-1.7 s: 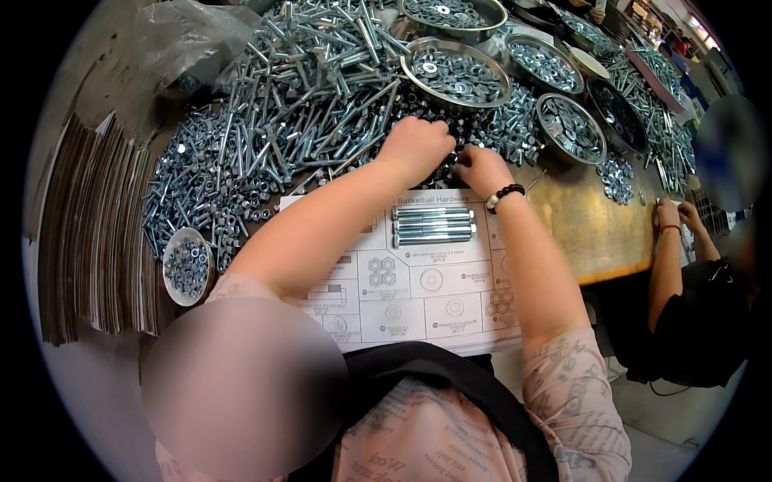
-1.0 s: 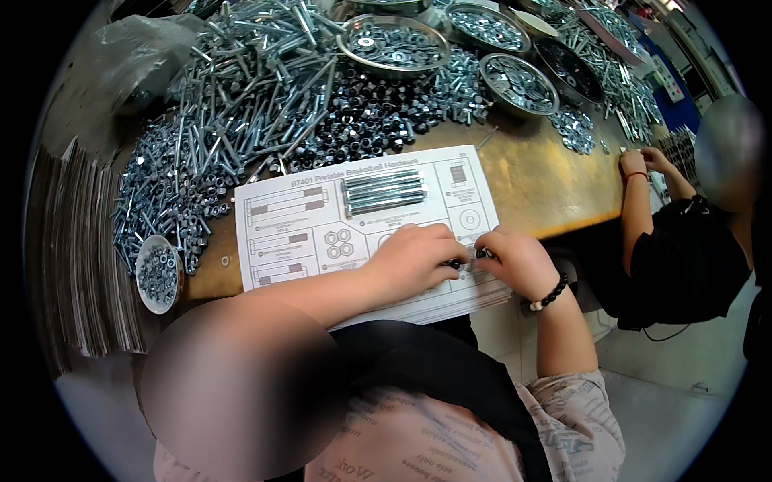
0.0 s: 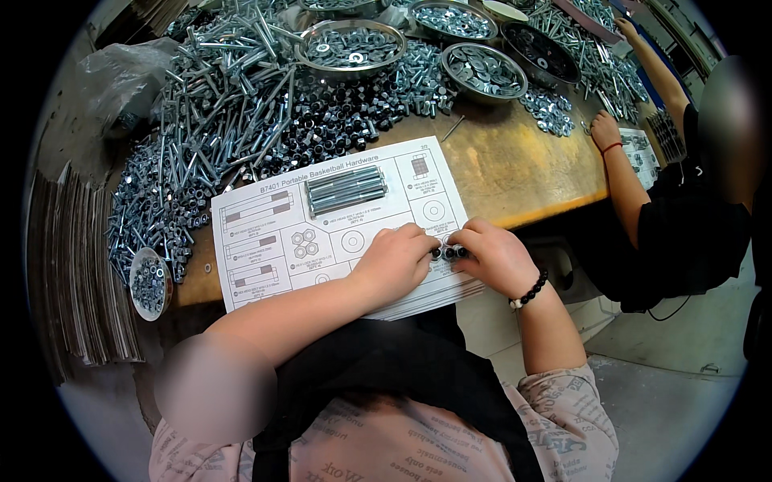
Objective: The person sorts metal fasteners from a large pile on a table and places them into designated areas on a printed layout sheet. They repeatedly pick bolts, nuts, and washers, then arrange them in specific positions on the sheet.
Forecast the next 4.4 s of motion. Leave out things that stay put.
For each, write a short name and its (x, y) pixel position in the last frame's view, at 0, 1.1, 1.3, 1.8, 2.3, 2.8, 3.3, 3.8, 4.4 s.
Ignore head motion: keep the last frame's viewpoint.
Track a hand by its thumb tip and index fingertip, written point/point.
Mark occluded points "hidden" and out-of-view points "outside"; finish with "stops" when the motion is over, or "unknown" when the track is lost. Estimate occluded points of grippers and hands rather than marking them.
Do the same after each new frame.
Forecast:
pair of black cap nuts: hidden hidden hidden (387, 119) (407, 177) (427, 240) (431, 246) stops
black cap nut: hidden hidden (392, 113) (454, 185) (452, 224) (448, 238) stops
left hand: (427, 258)/(435, 247) (362, 123)/(372, 109) (367, 115)/(367, 113) (375, 129)/(387, 119) (409, 185)/(415, 180) (414, 240)/(435, 231) (405, 244)/(430, 232) (353, 203)/(362, 193) (344, 180)/(355, 173)
right hand: (460, 263)/(456, 246) (387, 116)/(386, 102) (394, 121)/(392, 107) (454, 198)/(452, 184) (457, 231)/(448, 221) (463, 233)/(450, 229) (472, 235)/(461, 224) (452, 130)/(455, 121) (433, 114)/(430, 106)

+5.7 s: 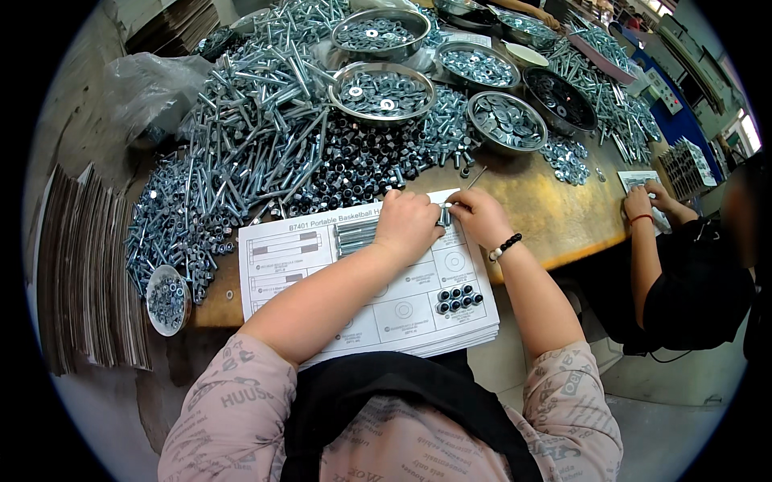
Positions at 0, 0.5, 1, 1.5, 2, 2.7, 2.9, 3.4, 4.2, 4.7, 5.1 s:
long silver bolt: hidden hidden hidden hidden (230, 188) (270, 151) (259, 169) (262, 227) (268, 232) (272, 234) (275, 291)
long silver bolt: hidden hidden hidden hidden hidden hidden hidden hidden hidden (155, 205) (252, 255)
left hand: (441, 231)/(430, 223) (449, 235)/(436, 219) (224, 208)/(220, 194) (222, 189)/(207, 186) (212, 181)/(218, 170) (213, 196)/(219, 172) (202, 212)/(200, 180) (181, 253)/(177, 238) (179, 247)/(177, 238) (154, 210)/(153, 209) (255, 270)/(259, 259)
right hand: (452, 209)/(452, 205) (458, 207)/(456, 198) (403, 189)/(400, 179) (236, 184)/(236, 157) (243, 179)/(249, 165) (269, 169)/(267, 136) (261, 182)/(257, 138) (273, 232)/(266, 220) unknown

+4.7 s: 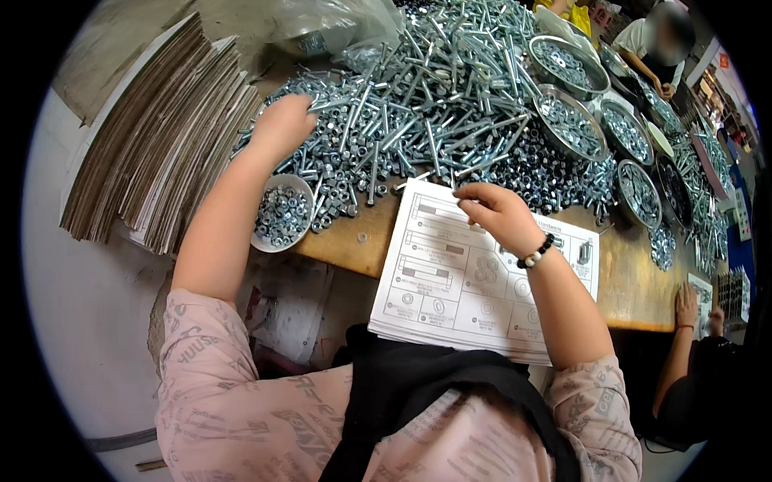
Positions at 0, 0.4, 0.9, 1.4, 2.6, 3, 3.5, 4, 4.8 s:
long silver bolt: (470, 202) (442, 255) (434, 278) (428, 278) stops
long silver bolt: (316, 108) (431, 211) (432, 271) stops
pair of silver lock nuts: hidden hidden hidden hidden hidden hidden hidden (377, 192) (487, 230)
left hand: (310, 114)/(305, 112) (422, 226)/(426, 217) (408, 277)/(419, 261) (397, 263)/(402, 242) (398, 293)/(397, 277) (363, 231)/(350, 201) (358, 235)/(360, 209) (355, 233)/(353, 216) (353, 236)/(349, 223)
right hand: (462, 206)/(457, 197) (449, 269)/(454, 265) (454, 290)/(457, 274) (460, 291)/(458, 269) (520, 284)/(518, 267) (475, 257)/(472, 244) (401, 192)/(398, 190) (385, 186)/(378, 185) (487, 239)/(482, 225)

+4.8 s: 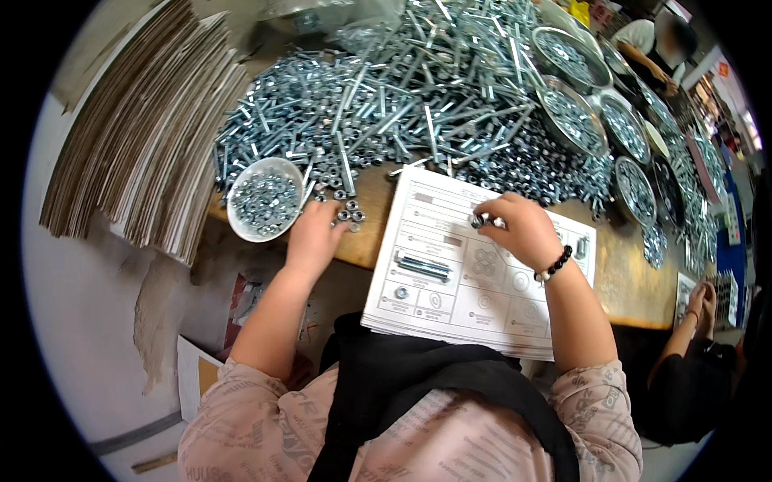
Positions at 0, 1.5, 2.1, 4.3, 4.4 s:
pair of silver lock nuts: (486, 222) (487, 263) stops
pair of silver lock nuts: (341, 217) (472, 262) stops
left hand: (343, 224)/(339, 210) (477, 276)/(487, 250) (453, 237)/(450, 222) stops
right hand: (486, 231)/(481, 216) (579, 300)/(584, 288) (643, 217)/(644, 213) (577, 277)/(579, 269) (580, 271)/(582, 262)

